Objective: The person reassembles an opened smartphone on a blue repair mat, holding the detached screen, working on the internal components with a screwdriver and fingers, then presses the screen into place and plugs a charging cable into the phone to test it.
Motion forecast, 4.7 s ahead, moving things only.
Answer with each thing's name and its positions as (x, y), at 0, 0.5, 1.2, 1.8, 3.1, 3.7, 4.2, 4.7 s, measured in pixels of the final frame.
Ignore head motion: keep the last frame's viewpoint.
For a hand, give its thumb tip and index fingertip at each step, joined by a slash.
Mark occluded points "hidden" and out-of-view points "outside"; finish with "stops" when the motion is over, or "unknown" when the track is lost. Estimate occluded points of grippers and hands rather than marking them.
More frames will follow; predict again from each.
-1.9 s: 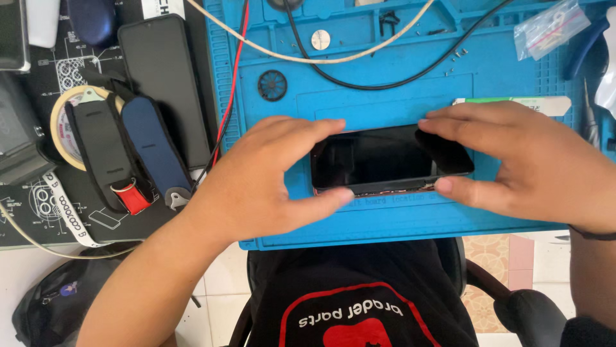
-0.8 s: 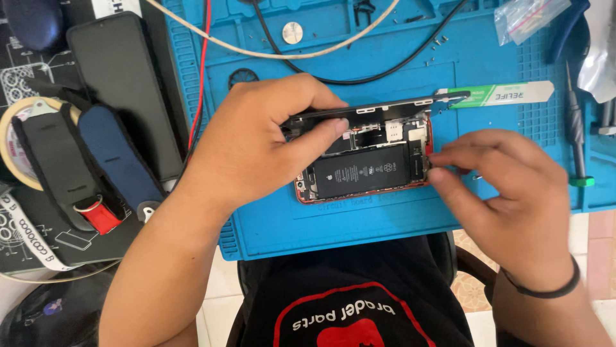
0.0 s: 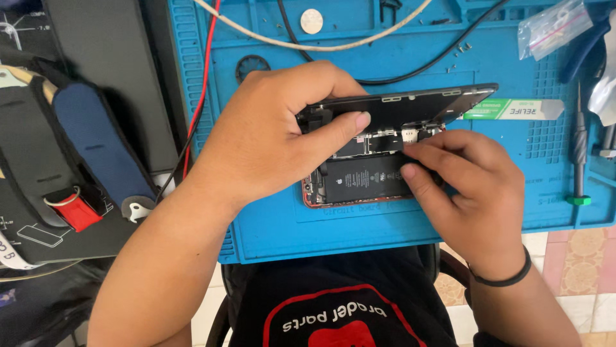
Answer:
black smartphone screen panel: (397, 104) (398, 104) (399, 102) (399, 103) (401, 108) (409, 112) stops
left hand: (364, 121)/(359, 108) (363, 121)/(359, 105) (366, 118)/(365, 102) (356, 124)/(357, 109) (368, 127)/(368, 105) (375, 130)/(377, 112) (385, 128)/(384, 108) (374, 137)/(378, 122)
right hand: (403, 169)/(407, 148) (397, 167)/(404, 152) (397, 171)/(402, 150) (397, 173)/(398, 149) (404, 167)/(414, 151) (406, 166)/(416, 144) (408, 163)/(418, 145) (408, 166)/(421, 147)

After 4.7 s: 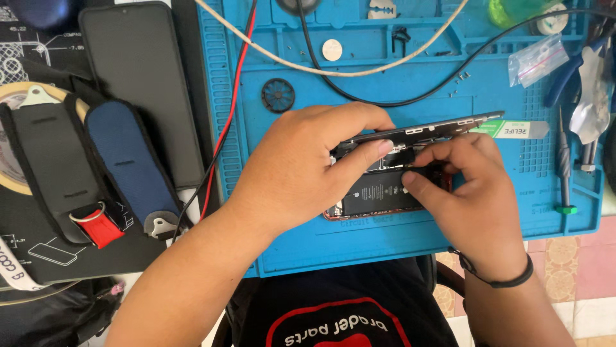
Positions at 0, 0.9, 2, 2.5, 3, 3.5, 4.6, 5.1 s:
black smartphone screen panel: (416, 132) (413, 131) (378, 142) (380, 142) (391, 143) (395, 145) (386, 143) (408, 138)
gray screwdriver with green cap: (563, 161) (563, 161) (563, 161) (563, 161) (563, 161) hidden hidden (434, 169)
tiny silver metal plate: hidden hidden (493, 99) (481, 84) stops
left hand: (383, 153)/(385, 139) (390, 147)/(389, 127) (349, 158)/(347, 138) (354, 158)/(350, 138) (362, 159)/(362, 140) (366, 160)/(365, 139) (352, 157)/(352, 131) (374, 154)/(376, 131)
right hand: (407, 181)/(420, 162) (421, 187)/(424, 170) (484, 100)/(495, 93) (495, 128)/(506, 121) (399, 195)/(402, 177) (488, 165)/(504, 166) unknown

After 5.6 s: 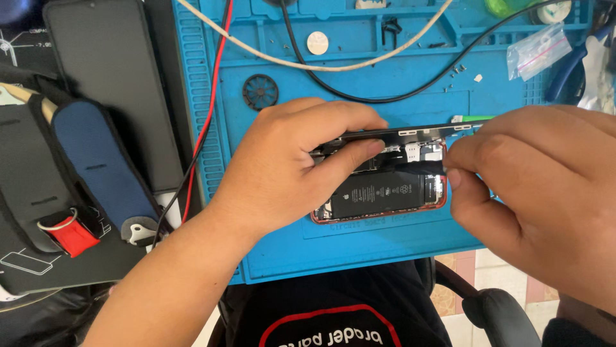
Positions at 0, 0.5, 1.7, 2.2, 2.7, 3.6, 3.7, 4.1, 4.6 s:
black smartphone screen panel: (404, 136) (404, 134) (334, 140) (340, 138) (344, 138) (355, 147) (353, 149) (338, 152) (338, 149)
gray screwdriver with green cap: (424, 168) (533, 172) (549, 175) (556, 142) (565, 104) (560, 178) stops
left hand: (376, 151)/(378, 125) (370, 151)/(373, 126) (306, 155)/(303, 129) (310, 155)/(308, 127) (317, 157)/(314, 130) (324, 163)/(323, 139) (322, 164)/(321, 141) (308, 166)/(309, 142) (310, 162)/(307, 139)
right hand: (457, 165)/(460, 159) (536, 179)/(544, 169) (524, 201)/(551, 193) (536, 137)/(547, 131) (540, 148)/(547, 124) outside outside (551, 153)/(561, 141) (538, 125)/(582, 81)

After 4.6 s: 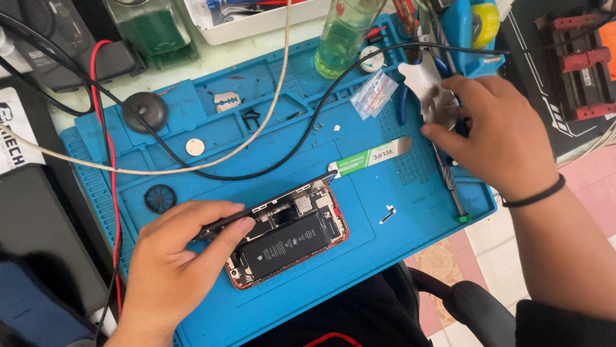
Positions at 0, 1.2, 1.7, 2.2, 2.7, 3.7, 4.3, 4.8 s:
black smartphone screen panel: (268, 207) (274, 200) (278, 201) (282, 205) (282, 202) (301, 185) stops
gray screwdriver with black cap: hidden hidden (481, 24) (494, 159) (525, 177) (353, 199) stops
left hand: (245, 228)/(237, 208) (253, 222)/(248, 204) (254, 224)/(250, 205) (258, 227)/(251, 208) (261, 224)/(251, 203) (286, 203)/(280, 183) stops
right hand: (432, 130)/(445, 89) (444, 24)/outside outside (517, 144)/(530, 141) (495, 192)/(491, 168) (375, 200)/(366, 185) (374, 195)/(364, 182) (376, 200)/(366, 186)

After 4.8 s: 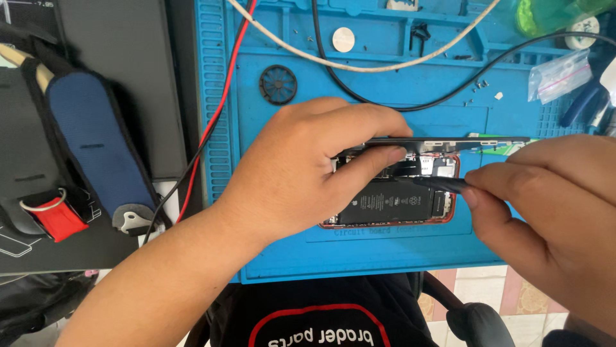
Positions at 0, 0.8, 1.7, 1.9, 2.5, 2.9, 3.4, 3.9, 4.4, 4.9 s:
black smartphone screen panel: (430, 146) (426, 146) (422, 143) (400, 149) (354, 144) (356, 142) (364, 147) (356, 143) (390, 141) (414, 141)
gray screwdriver with black cap: (445, 183) (418, 182) (535, 226) (563, 246) (499, 250) (494, 252) (513, 276) (579, 206) (583, 250) (453, 182)
left hand: (399, 158)/(403, 134) (399, 159)/(403, 132) (389, 156)/(391, 133) (365, 162)/(365, 138) (323, 158)/(321, 129) (324, 160)/(323, 129) (330, 162)/(329, 134) (322, 158)/(322, 130) (351, 156)/(351, 129) (378, 154)/(378, 127)
right hand: (472, 195)/(475, 176) (458, 224)/(438, 176) (554, 252)/(563, 224) (585, 271)/(596, 250) (494, 283)/(512, 241) (484, 286)/(487, 207) (509, 305)/(536, 221) (561, 233)/(586, 223) (575, 261)/(588, 238) (479, 205)/(492, 185)

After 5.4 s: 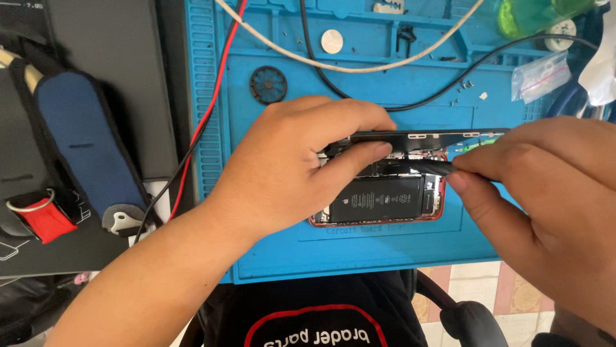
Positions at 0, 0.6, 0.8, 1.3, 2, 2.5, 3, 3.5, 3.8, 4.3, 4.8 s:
black smartphone screen panel: (414, 141) (412, 140) (405, 139) (396, 140) (359, 143) (355, 142) (359, 146) (373, 142) (375, 140) (382, 138) (394, 141)
gray screwdriver with green cap: (560, 196) (560, 196) (560, 196) (560, 196) (560, 196) (568, 187) (608, 180) (568, 109) (551, 74) (549, 40) (529, 255)
gray screwdriver with black cap: (433, 168) (423, 164) (410, 163) (609, 238) (585, 186) (598, 172) stops
left hand: (384, 152)/(387, 128) (386, 150)/(389, 128) (383, 151)/(387, 125) (367, 155)/(368, 133) (328, 157)/(328, 128) (324, 157)/(323, 127) (329, 159)/(329, 132) (342, 156)/(341, 133) (345, 155)/(342, 132) (353, 152)/(353, 126) (364, 152)/(363, 128)
right hand: (458, 174)/(466, 164) (452, 167)/(463, 153) (433, 170)/(438, 140) (559, 220)/(575, 204) (565, 215)/(576, 218) (527, 209)/(551, 176) (574, 165)/(550, 151) (524, 119)/(516, 115) (470, 81)/(491, 77) (480, 48)/(479, 26) (500, 255)/(497, 225)

